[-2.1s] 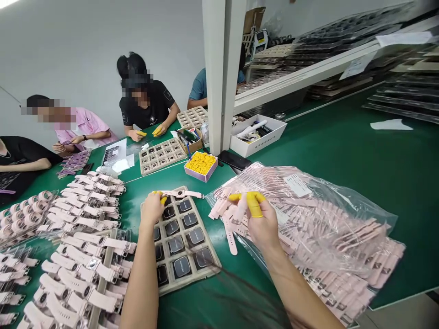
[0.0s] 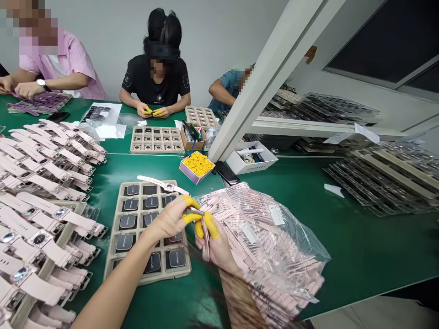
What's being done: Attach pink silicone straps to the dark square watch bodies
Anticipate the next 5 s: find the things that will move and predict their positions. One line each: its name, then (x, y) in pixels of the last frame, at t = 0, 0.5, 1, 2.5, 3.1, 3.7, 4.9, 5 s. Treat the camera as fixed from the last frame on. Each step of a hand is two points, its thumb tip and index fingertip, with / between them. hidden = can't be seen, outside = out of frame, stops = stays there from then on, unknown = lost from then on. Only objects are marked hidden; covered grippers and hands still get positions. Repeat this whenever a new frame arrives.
dark square watch body: (195, 211) (179, 196) (197, 216) (154, 188) stops
dark square watch body: (131, 190) (131, 190) (131, 190) hidden (131, 187) (185, 197) (203, 211) (203, 211)
pink silicone strap: (206, 238) (186, 220) (191, 237) (168, 190) (164, 192) stops
pink silicone strap: hidden (204, 223) (203, 225) (142, 183) (133, 180) stops
pink silicone strap: hidden hidden hidden (201, 216) (199, 216) (213, 220) (207, 223) (208, 224)
left hand: (198, 215)/(200, 211) (185, 196)/(184, 190) (194, 217)/(208, 212) (137, 189)/(145, 188) (129, 190)/(132, 188) (180, 201)/(184, 194) (198, 217)/(214, 208) (200, 217)/(213, 209)
right hand: (204, 216)/(199, 225) (201, 217)/(198, 224) (200, 219)/(199, 226) (213, 219)/(205, 210) (212, 221)/(203, 214) (209, 223)/(207, 222) (209, 218)/(207, 227) (209, 217)/(208, 227)

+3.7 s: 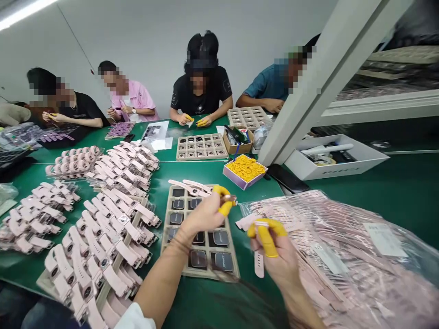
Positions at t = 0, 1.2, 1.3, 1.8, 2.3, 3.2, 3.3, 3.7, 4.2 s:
dark square watch body: (228, 198) (250, 211) (251, 211) (244, 216) (227, 191) (250, 212) (251, 212) (248, 216) (216, 205)
pink silicone strap: (262, 225) (256, 224) (257, 225) (251, 226) (243, 215) (241, 236) (242, 236) (239, 239) hidden
pink silicone strap: hidden hidden hidden hidden (250, 240) (256, 223) (256, 224) (255, 224) (233, 217)
left hand: (223, 201)/(228, 195) (244, 219)/(263, 212) (246, 220)/(262, 213) (242, 223)/(249, 221) (230, 193)/(226, 192) (244, 217)/(262, 213) (246, 219)/(262, 213) (244, 223)/(256, 218) (204, 203)/(212, 206)
right hand: (257, 226)/(255, 226) (256, 221)/(255, 231) (257, 220)/(257, 231) (250, 219)/(252, 233) (246, 219)/(240, 230) (254, 219)/(253, 227) (255, 219)/(255, 229) (250, 219)/(250, 229) (249, 224)/(246, 230)

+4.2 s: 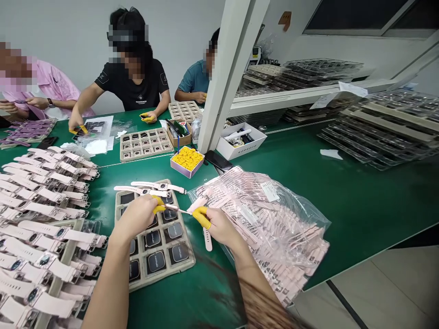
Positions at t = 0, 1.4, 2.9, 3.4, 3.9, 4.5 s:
dark square watch body: (164, 205) (126, 197) stops
dark square watch body: (168, 197) (163, 198) (191, 204) (189, 205) (186, 204) (176, 196)
pink silicone strap: (181, 211) (141, 194) stops
pink silicone strap: hidden (198, 210) hidden hidden hidden (185, 218)
left hand: (154, 206)/(162, 206) (162, 201)/(164, 200) (187, 211)/(196, 200) (189, 211)/(195, 200) (189, 209)/(192, 201) (180, 196)/(181, 189)
right hand: (194, 213)/(193, 219) (198, 210)/(195, 209) unknown

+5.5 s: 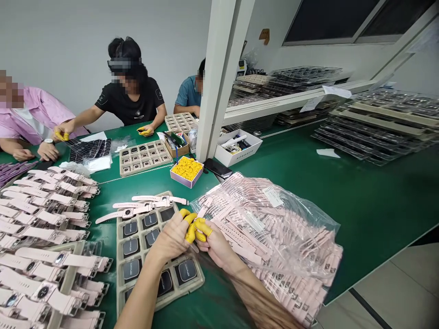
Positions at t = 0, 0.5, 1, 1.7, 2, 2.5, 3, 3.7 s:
dark square watch body: (192, 222) (170, 215) stops
dark square watch body: (149, 220) (149, 220) (149, 220) (149, 220) (151, 223) (148, 221) (187, 218) (190, 217)
pink silicone strap: (200, 229) (189, 222) (178, 216) (178, 219) (178, 219) (178, 219) hidden hidden
pink silicone strap: hidden hidden hidden (200, 227) (200, 206) (187, 227) (192, 228) (196, 223)
left hand: (192, 228)/(201, 219) (161, 220)/(172, 210) (145, 217)/(155, 213) (145, 225)/(148, 223) (146, 225)/(147, 224) (146, 219)/(148, 219) (180, 226)/(196, 213) (188, 223)/(198, 211)
right hand: (194, 222)/(198, 229) (191, 225)/(192, 230) (187, 212)/(187, 211) (205, 226)/(199, 223) (197, 213)/(200, 209) (184, 225)/(184, 227) (191, 230)/(189, 237) (196, 220)/(199, 230)

